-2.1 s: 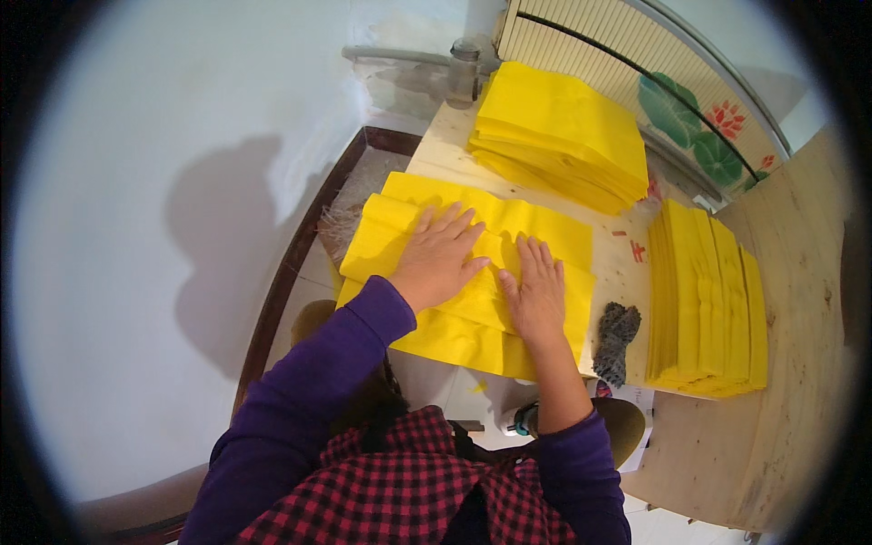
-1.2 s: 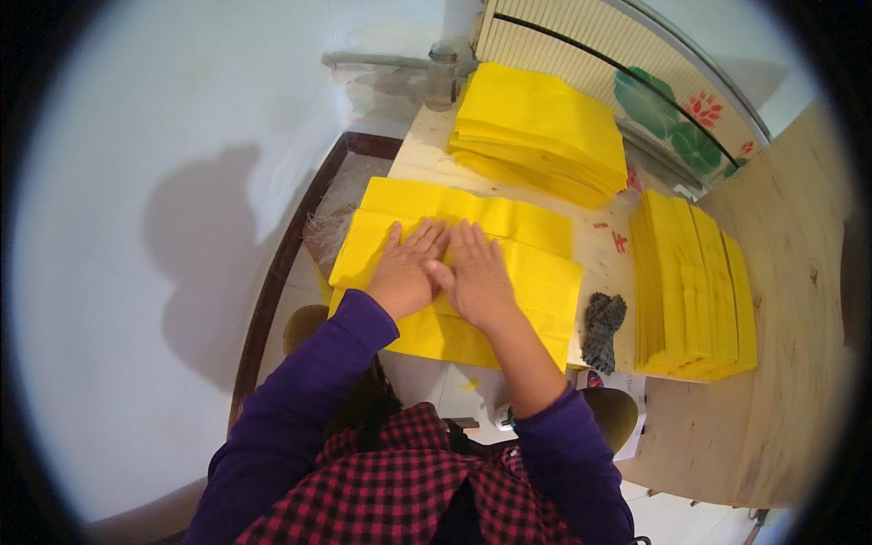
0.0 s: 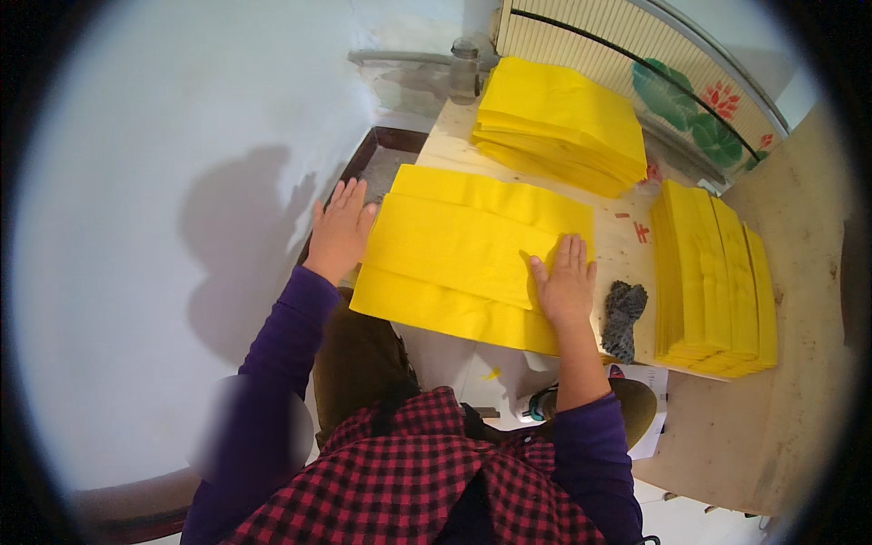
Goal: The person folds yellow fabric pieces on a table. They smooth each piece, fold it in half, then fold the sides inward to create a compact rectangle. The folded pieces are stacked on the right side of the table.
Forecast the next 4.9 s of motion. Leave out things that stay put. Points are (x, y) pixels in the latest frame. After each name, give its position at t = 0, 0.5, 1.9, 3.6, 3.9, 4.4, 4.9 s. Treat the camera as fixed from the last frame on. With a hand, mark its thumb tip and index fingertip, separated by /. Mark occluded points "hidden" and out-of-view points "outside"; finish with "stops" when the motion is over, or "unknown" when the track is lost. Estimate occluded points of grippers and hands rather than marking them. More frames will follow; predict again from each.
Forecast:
folded yellow fabric piece: (470, 253) (478, 255) (482, 259) (474, 254) (482, 256) (534, 312) (597, 339)
left hand: (370, 209)/(359, 184) (469, 240)/(461, 208) (409, 233)/(390, 203) (361, 269)/(366, 251) (421, 305)/(438, 298) (465, 294)/(496, 288) (520, 270)/(543, 261)
right hand: (532, 260)/(571, 238) (533, 261)/(571, 238) (551, 272)/(589, 254) (547, 243)/(554, 235) (555, 247)/(563, 238) (602, 319)/(600, 309) (649, 396)/(647, 381)

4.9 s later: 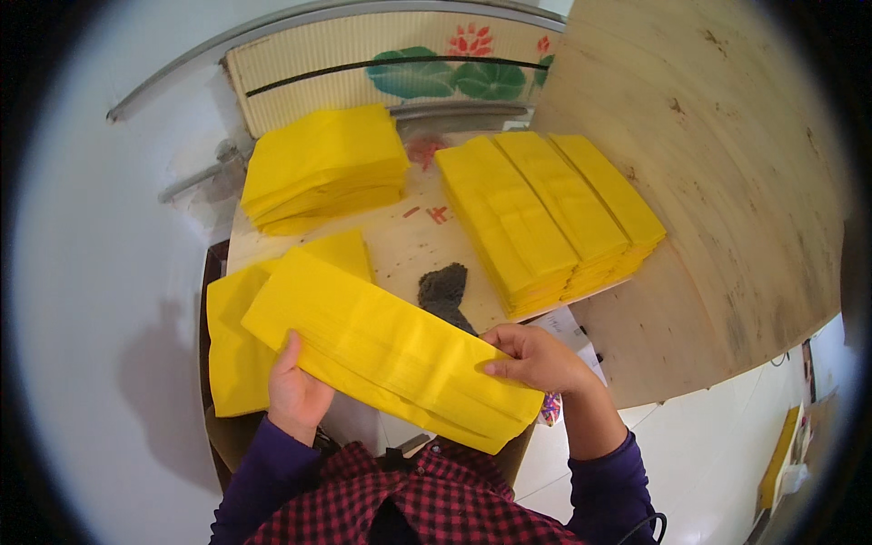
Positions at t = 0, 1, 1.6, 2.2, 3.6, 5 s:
folded yellow fabric piece: (388, 347) (543, 190) (533, 221) (536, 221) (554, 210) (572, 187)
left hand: (290, 329)/(313, 309) (524, 95)/(530, 99) (517, 130)/(518, 133) (511, 140)/(494, 128) (310, 190)/(306, 172) (221, 377)/(221, 365)
right hand: (482, 367)/(476, 353) (638, 231)/(632, 226) (613, 223)/(607, 218) (614, 234)/(609, 229) (625, 236)/(622, 231) (431, 311)/(428, 301)

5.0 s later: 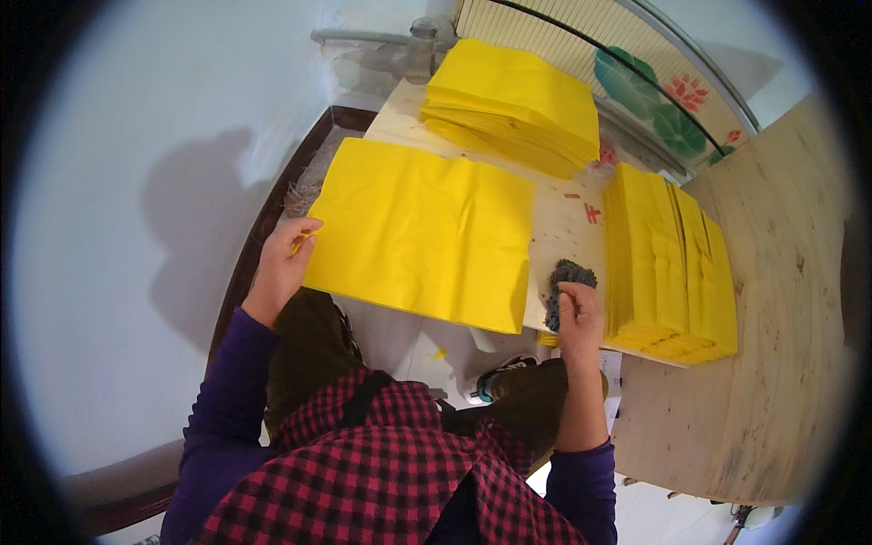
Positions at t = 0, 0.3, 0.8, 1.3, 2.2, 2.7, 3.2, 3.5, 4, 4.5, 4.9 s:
left hand: (310, 237)/(318, 225) (322, 220)/(328, 214) (338, 192)/(347, 184) (341, 202)/(349, 195) (339, 201)/(347, 195) (331, 209)/(341, 202) (331, 213)/(342, 207) (333, 199)/(342, 194) (327, 203)/(337, 200) (332, 207)/(340, 202) (309, 244)/(321, 223)
right hand: (563, 296)/(564, 286) (510, 268)/(507, 256) (520, 244)/(522, 232) (526, 242)/(526, 232) (527, 248)/(527, 236) (521, 254)/(523, 244) (523, 259)/(525, 249) (531, 248)/(532, 236) (523, 256)/(524, 243) (524, 254)/(525, 244) (522, 290)/(524, 267)

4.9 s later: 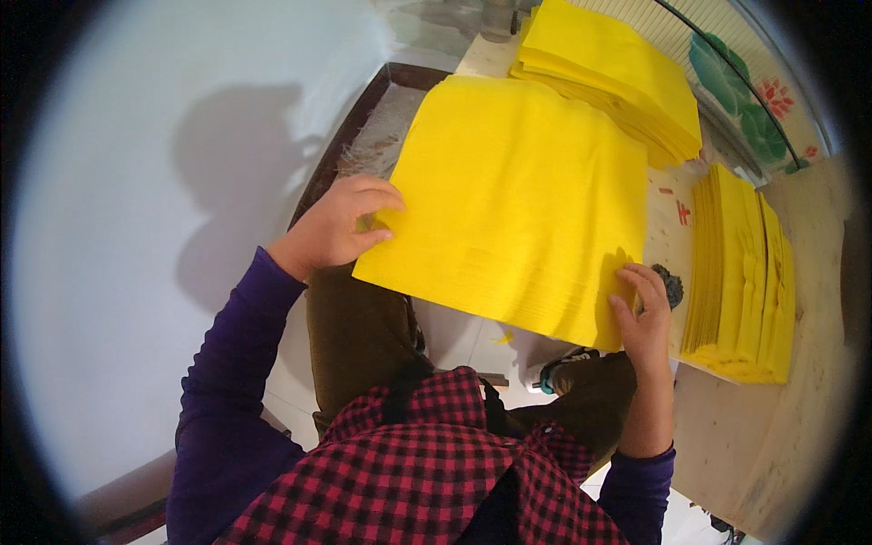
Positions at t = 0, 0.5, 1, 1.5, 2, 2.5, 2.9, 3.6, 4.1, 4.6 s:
stack of flat yellow fabric sheets: (508, 207) (509, 209) (509, 208) (512, 207) (517, 208) (531, 209) (566, 223) (561, 216) (568, 221) (567, 221)
left hand: (380, 232)/(395, 207) (382, 225)/(387, 216) (375, 228)/(379, 223) (373, 234)/(378, 227) (371, 230)/(377, 222) (378, 212)/(394, 199) (540, 231)/(562, 215) (584, 265)/(603, 229) (591, 276)/(606, 228) (594, 272)/(612, 230)
right hand: (618, 299)/(624, 274) (618, 297)/(621, 285) (618, 297)/(619, 289) (616, 300)/(616, 292) (612, 302)/(614, 291) (649, 314)/(649, 304) (659, 308)/(664, 293) (644, 286)/(628, 269) (592, 318)/(610, 276) (592, 322)/(607, 276)

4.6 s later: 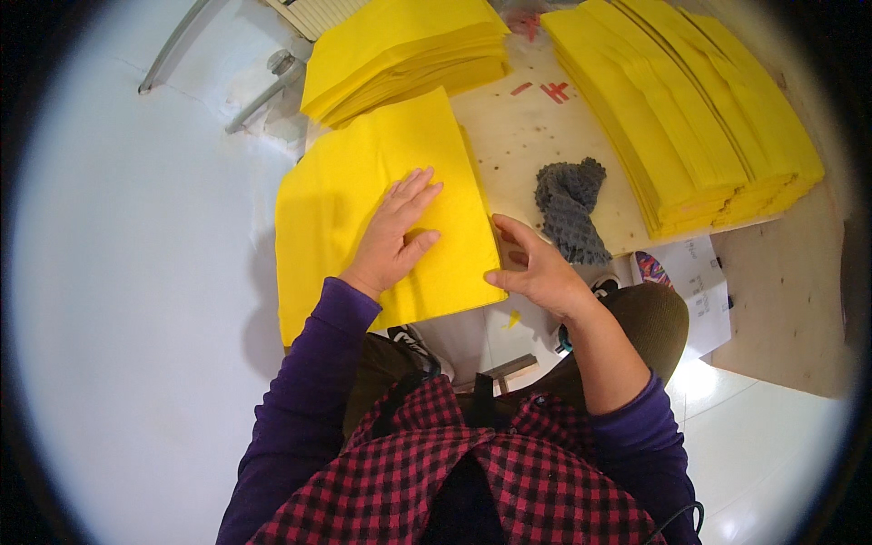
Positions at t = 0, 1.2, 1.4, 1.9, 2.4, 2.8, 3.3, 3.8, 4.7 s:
left hand: (441, 235)/(438, 185) (462, 291)/(459, 228) (462, 293)/(460, 228) (465, 302)/(464, 230) (453, 284)/(462, 230) (451, 279)/(461, 231) (453, 277)/(460, 231) (454, 279)/(461, 230) (445, 275)/(455, 236)
right hand: (486, 278)/(495, 220) (500, 284)/(499, 224) (497, 281)/(498, 221) (487, 255)/(508, 197) (574, 220)/(580, 191) (578, 205)/(582, 204) (508, 287)/(506, 267) (496, 269)/(503, 263) (505, 272)/(503, 253)

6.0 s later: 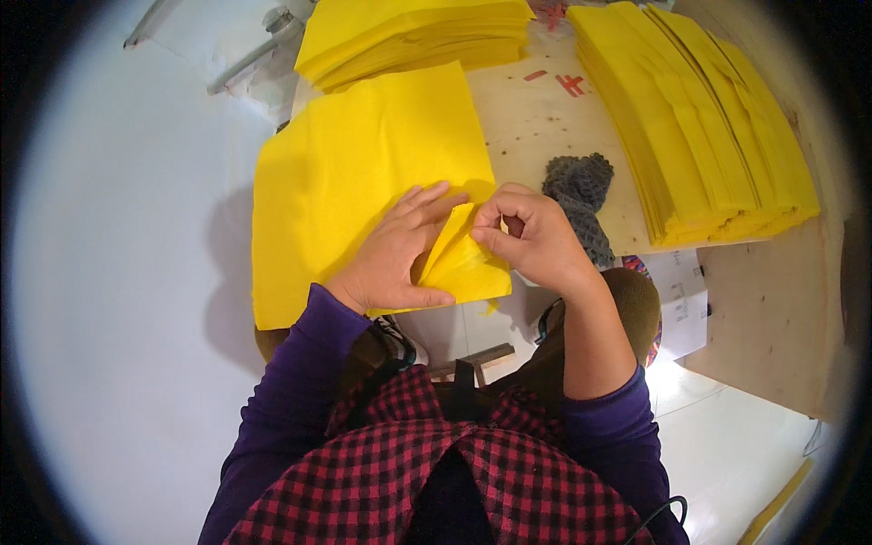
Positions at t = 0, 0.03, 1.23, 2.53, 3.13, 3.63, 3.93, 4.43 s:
left hand: (454, 302)/(464, 218) (453, 300)/(464, 217) (433, 262)/(457, 216) (446, 277)/(464, 224) (446, 286)/(459, 219) (428, 271)/(456, 221) stops
right hand: (478, 234)/(485, 230) (478, 233)/(484, 230) (547, 227)/(555, 213) (494, 257)/(500, 253) (471, 237)/(477, 230) (507, 276)/(504, 253) (505, 275)/(503, 261) (499, 262)/(504, 259)

